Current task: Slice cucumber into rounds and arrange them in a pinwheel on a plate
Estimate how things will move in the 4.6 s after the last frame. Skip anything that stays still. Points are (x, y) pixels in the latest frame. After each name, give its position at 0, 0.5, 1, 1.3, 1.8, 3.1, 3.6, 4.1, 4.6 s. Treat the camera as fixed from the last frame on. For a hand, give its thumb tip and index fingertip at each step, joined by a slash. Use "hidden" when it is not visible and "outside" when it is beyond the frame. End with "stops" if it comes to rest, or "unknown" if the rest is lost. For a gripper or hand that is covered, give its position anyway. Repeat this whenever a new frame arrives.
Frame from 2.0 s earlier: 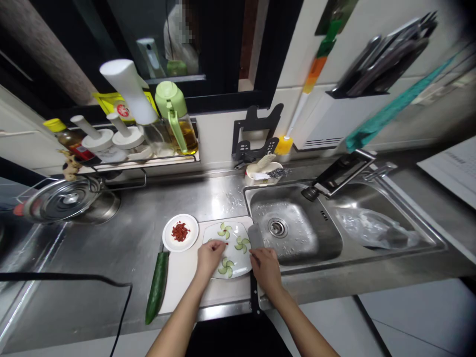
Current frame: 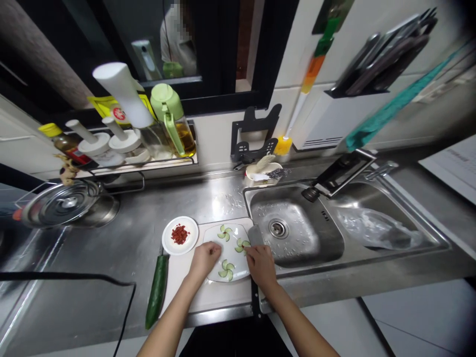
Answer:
left hand: (219, 250)/(221, 252) (172, 242)/(174, 239) (174, 240)/(176, 236) (174, 243)/(176, 241) (222, 270)/(224, 272) (223, 272)/(227, 272) (224, 271)/(227, 270) (204, 273)/(203, 268) (213, 270)/(211, 268)
right hand: (250, 254)/(244, 248) (249, 256)/(244, 253) (249, 258)/(244, 255) (249, 259)/(244, 256) (238, 271)/(233, 267) (235, 275)/(227, 268) (236, 274)/(229, 267) (255, 271)/(249, 262) (255, 266)/(250, 258)

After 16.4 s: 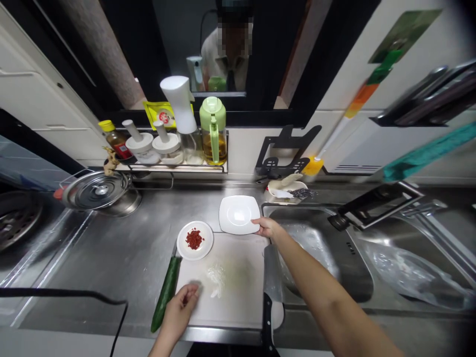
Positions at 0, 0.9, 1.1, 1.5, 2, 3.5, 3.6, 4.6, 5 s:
dark green cucumber: (166, 293) (166, 293) (166, 293) (166, 282) (199, 305) (246, 287) (247, 285) (252, 267) (253, 266)
black-handled kitchen knife: (270, 292) (270, 292) (270, 292) (270, 292) (272, 286) (253, 278) (254, 277) (261, 285) (263, 283)
left hand: (199, 291)/(199, 289) (183, 284)/(183, 281) (176, 283)/(176, 278) (176, 277)/(165, 269) (203, 299)/(199, 283) (232, 293)/(237, 279) (233, 293)/(237, 279) (238, 290)/(243, 280) (238, 290)/(242, 280)
right hand: (250, 222)/(248, 216) (247, 223)/(254, 216) (249, 223)/(258, 214) (264, 281)/(270, 275) (266, 300)/(269, 287) (260, 302)/(255, 296) (262, 302)/(255, 295) (282, 328)/(264, 308) (285, 326)/(265, 306)

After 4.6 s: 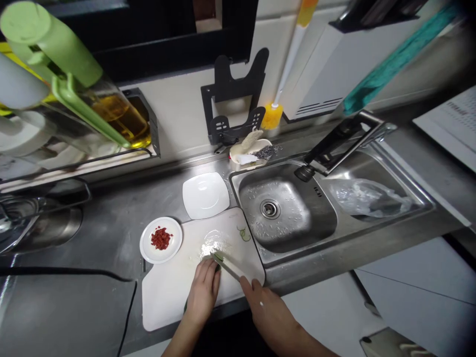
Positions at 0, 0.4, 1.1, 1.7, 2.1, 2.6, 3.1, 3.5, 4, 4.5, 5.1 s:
black-handled kitchen knife: (231, 271) (232, 267) (230, 263) (223, 253) (220, 249) (220, 250) (232, 266) (234, 268) (233, 264) (226, 256) (220, 249)
right hand: (261, 295)/(244, 281) (263, 294)/(244, 279) (259, 290)/(244, 282) (249, 281)/(238, 277) (243, 275)/(232, 269) (240, 271)/(232, 270) (258, 291)/(243, 281) (259, 294)/(243, 281) (257, 290)/(243, 281) (250, 283)/(237, 277) (239, 272)/(231, 271)

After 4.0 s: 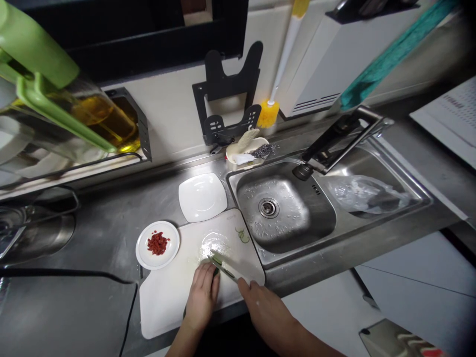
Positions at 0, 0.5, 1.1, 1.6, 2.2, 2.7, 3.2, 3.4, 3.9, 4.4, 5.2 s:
black-handled kitchen knife: (230, 273) (224, 266) (219, 259) (222, 260) (230, 273) (230, 273) (225, 268) (222, 265) (217, 258) (222, 264) (230, 273)
right hand: (256, 294)/(242, 285) (250, 287)/(236, 281) (238, 276)/(230, 275) (246, 283)/(234, 270) (259, 297)/(242, 287) (258, 296)/(242, 285) (251, 289)/(237, 280) (247, 285)/(235, 279) (239, 276)/(229, 273) unknown

